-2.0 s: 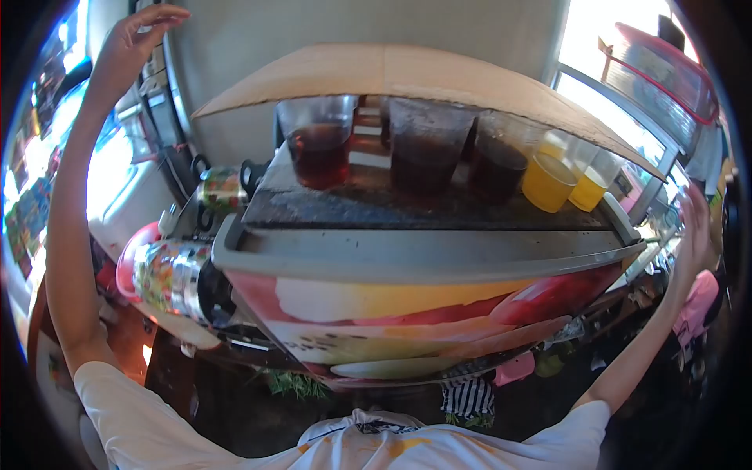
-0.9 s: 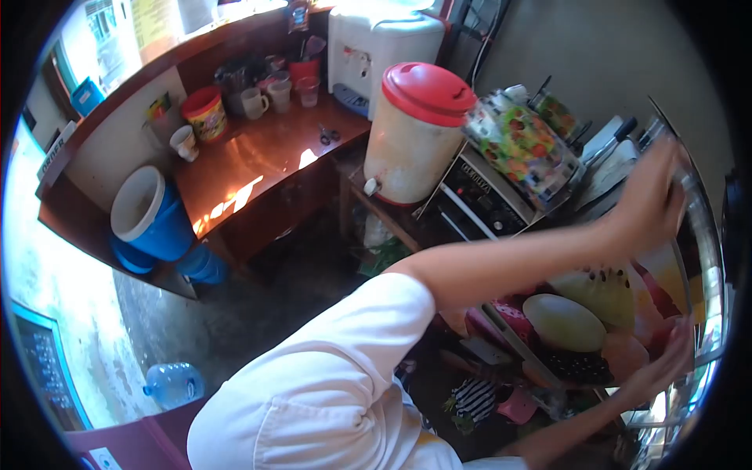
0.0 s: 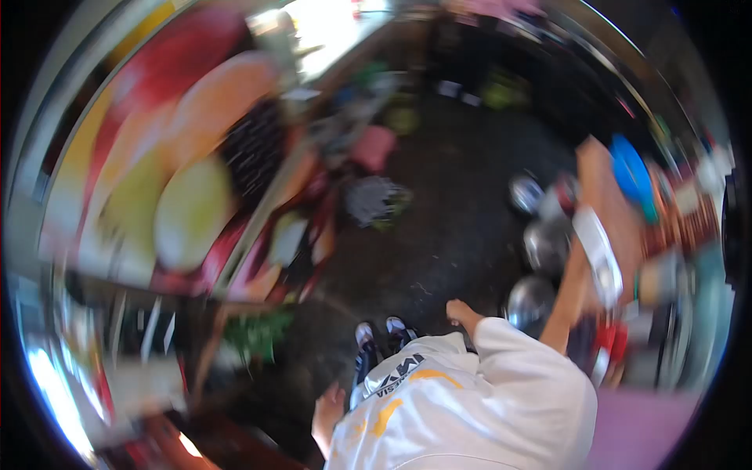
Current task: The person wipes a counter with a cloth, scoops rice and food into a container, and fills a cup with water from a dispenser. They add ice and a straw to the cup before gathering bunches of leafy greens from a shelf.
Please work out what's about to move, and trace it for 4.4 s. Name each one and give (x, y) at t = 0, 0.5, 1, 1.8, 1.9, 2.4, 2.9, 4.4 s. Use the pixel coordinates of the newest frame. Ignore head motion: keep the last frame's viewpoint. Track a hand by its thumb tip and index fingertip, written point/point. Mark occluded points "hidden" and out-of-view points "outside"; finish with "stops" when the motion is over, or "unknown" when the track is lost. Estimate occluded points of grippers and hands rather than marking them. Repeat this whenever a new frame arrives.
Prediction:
dark cloth: hidden (588, 333) (592, 322) (394, 373) (333, 416) outside (180, 463) outside
left hand: (343, 390)/(338, 384) (330, 270)/(325, 260) (427, 317)/(421, 309) (343, 446)/(340, 442) (332, 463)/(329, 458) outside (193, 463)/(186, 467) outside
right hand: (447, 315)/(449, 318) (480, 325)/(478, 327) (583, 322)/(593, 318) (381, 375)/(369, 377) (329, 408)/(318, 412) outside (165, 437)/(157, 435) unknown

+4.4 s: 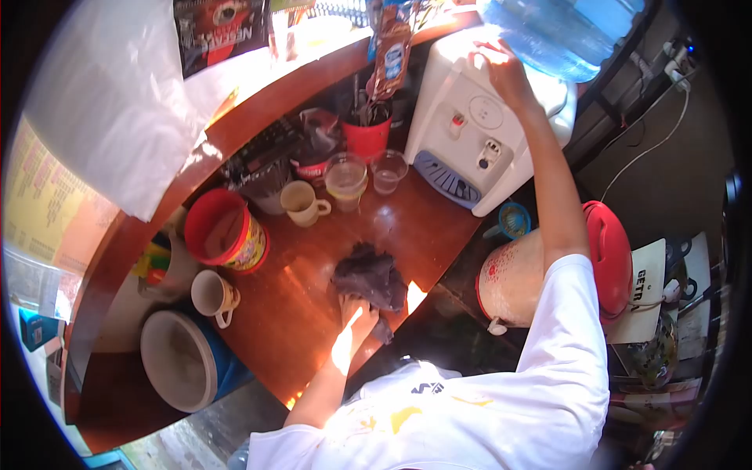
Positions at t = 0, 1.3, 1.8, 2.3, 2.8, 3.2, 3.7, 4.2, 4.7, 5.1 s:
dark cloth: (369, 280) (322, 278) (290, 271) (231, 300) (243, 319) (245, 313) (268, 324) (372, 314) (362, 311) (370, 307)
white printed mug: (215, 295) (215, 295) (212, 292) (211, 380) (204, 407) (192, 349) (201, 303) stops
red tub with yellow label: (227, 231) (227, 231) (227, 231) (227, 231) (227, 231) (227, 231) (227, 231) (227, 231) (227, 230) (243, 263)
left hand: (375, 308)/(370, 291) (257, 307)/(255, 297) (214, 311)/(226, 313) (212, 405)/(226, 415) (207, 434)/(221, 442) (190, 376)/(200, 388) (200, 328)/(211, 337) (232, 317)/(234, 312) (215, 245)/(216, 252) (229, 284)/(223, 279)
right hand: (486, 55)/(472, 48) (334, 289)/(324, 268) (284, 272)/(275, 254) (225, 302)/(211, 288) (241, 331)/(226, 317) (254, 302)/(243, 286) (263, 344)/(245, 329) (379, 309)/(382, 289) (362, 313)/(359, 291) (377, 293)/(374, 278)

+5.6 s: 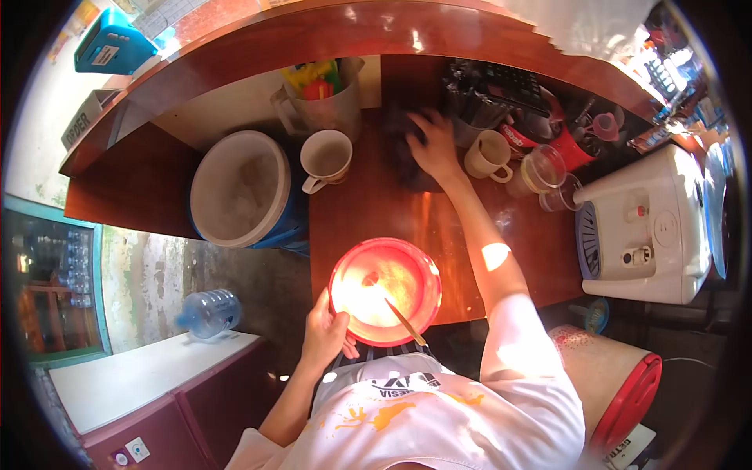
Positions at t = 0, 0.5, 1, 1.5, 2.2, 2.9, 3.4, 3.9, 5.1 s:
dark cloth: (411, 147) (408, 140) (417, 145) (411, 167) (421, 175) (494, 286) (471, 245) (383, 240) (444, 287)
red tub with yellow label: (385, 291) (387, 294) (387, 294) (387, 294) (386, 293) (407, 205) (424, 157) (420, 135) (420, 135)
left hand: (345, 314)/(340, 285) (302, 273)/(304, 258) (279, 110)/(279, 102) (288, 103)/(291, 103) (349, 284)/(349, 256) (374, 218)/(384, 210) (407, 163)/(414, 157) (303, 184)/(305, 185) (323, 98)/(322, 94)
right hand: (411, 136)/(410, 114) (399, 120)/(397, 112) (415, 137)/(423, 129) (395, 142)/(401, 122) (420, 173)/(434, 150) (500, 268)/(502, 248) (469, 244)/(482, 225) (373, 246)/(369, 225) (445, 277)/(443, 264)

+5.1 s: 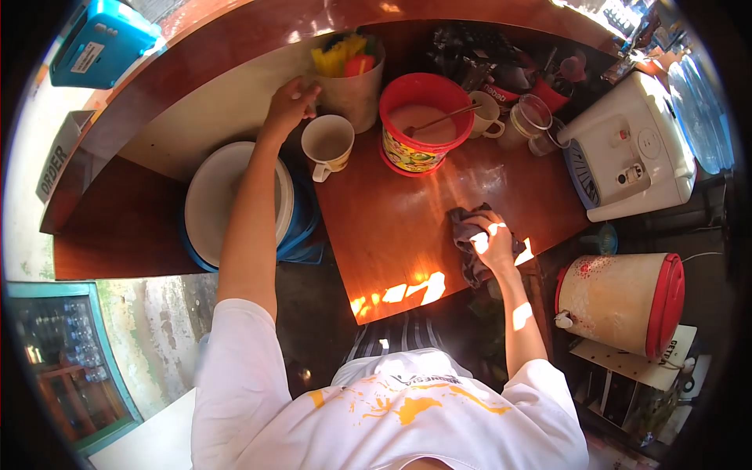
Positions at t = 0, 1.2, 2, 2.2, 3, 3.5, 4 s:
dark cloth: (476, 243) (467, 184) (503, 207) (507, 207) (486, 158) (479, 159) (508, 175)
cream plastic mug: (484, 114) (484, 114) (480, 113) (477, 112) (430, 184) (427, 196) (448, 158)
left hand: (319, 85)/(313, 84) (298, 118)/(279, 110) (512, 132)/(502, 128) (497, 127)/(497, 133) (436, 212)/(437, 224) (426, 224)/(430, 234) (449, 185)/(449, 196)
right hand: (473, 234)/(469, 222) (423, 164)/(427, 146) (507, 204)/(521, 182) (515, 200)/(523, 181) (473, 134)/(481, 115) (459, 138)/(465, 124) (485, 156)/(493, 143)

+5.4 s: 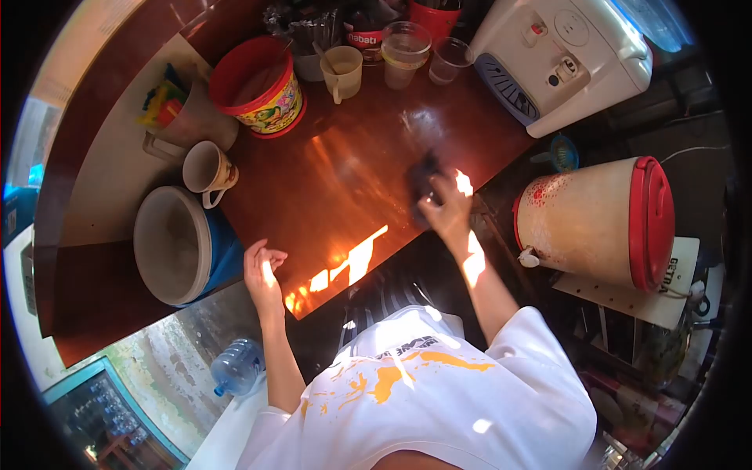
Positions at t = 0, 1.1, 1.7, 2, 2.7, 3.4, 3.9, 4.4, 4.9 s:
dark cloth: (428, 188) (319, 227) (332, 240) (253, 188) (251, 205) (300, 279) (489, 124) (513, 128) (458, 109)
white printed mug: (209, 169) (209, 169) (207, 169) (207, 168) (207, 311) (204, 203) (224, 165) stops
left hand: (263, 248)/(266, 241) (224, 358)/(225, 351) (208, 211)/(211, 209) (204, 196)/(215, 203) (216, 346)/(230, 355) (200, 238)/(211, 250) (221, 192)/(230, 199) (229, 239)/(229, 235) (383, 152)/(375, 136)
right hand: (428, 194)/(435, 180) (332, 224)/(325, 208) (335, 233)/(334, 216) (243, 167)/(243, 149) (236, 234)/(231, 224) (307, 287)/(294, 279) (486, 124)/(492, 103) (509, 125)/(517, 120) (456, 102)/(460, 87)

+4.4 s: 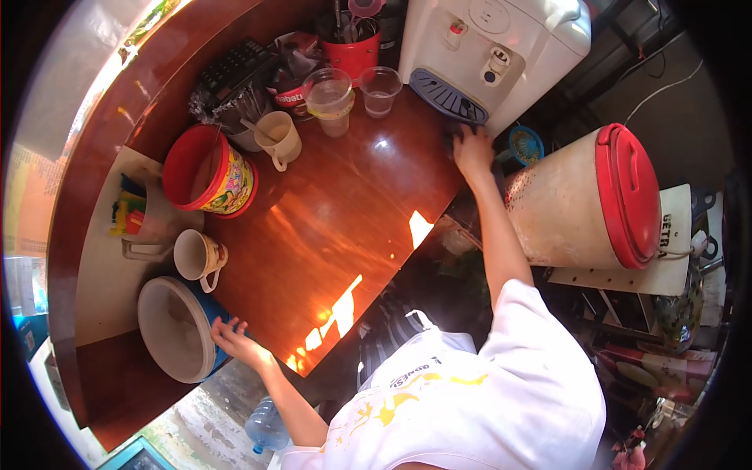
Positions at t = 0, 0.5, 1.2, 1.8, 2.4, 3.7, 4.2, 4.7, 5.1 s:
dark cloth: (461, 141) (400, 140) (405, 145) (367, 105) (372, 109) hidden (374, 151) (373, 226) (477, 206)
stack of clear plastic cups: (329, 101) (329, 101) (315, 126) (282, 197) (292, 187) (318, 110) stops
single clear plastic cup: (380, 92) (380, 92) (361, 116) (345, 163) (345, 163) (357, 87) stops
left hand: (219, 323)/(219, 317) (331, 211)/(320, 198) (343, 143)/(312, 130) (315, 202)/(297, 194) (322, 199)/(302, 187) (340, 130)/(309, 115) (332, 181)/(310, 168) (281, 319)/(270, 306) (280, 348)/(272, 335)
right hand: (456, 139)/(464, 130) (397, 132)/(398, 114) (387, 140)/(367, 112) (360, 101)/(346, 86) (348, 109)/(348, 96) (364, 109)/(375, 82) (374, 142)/(367, 126) (378, 255)/(371, 243) (476, 192)/(481, 186)

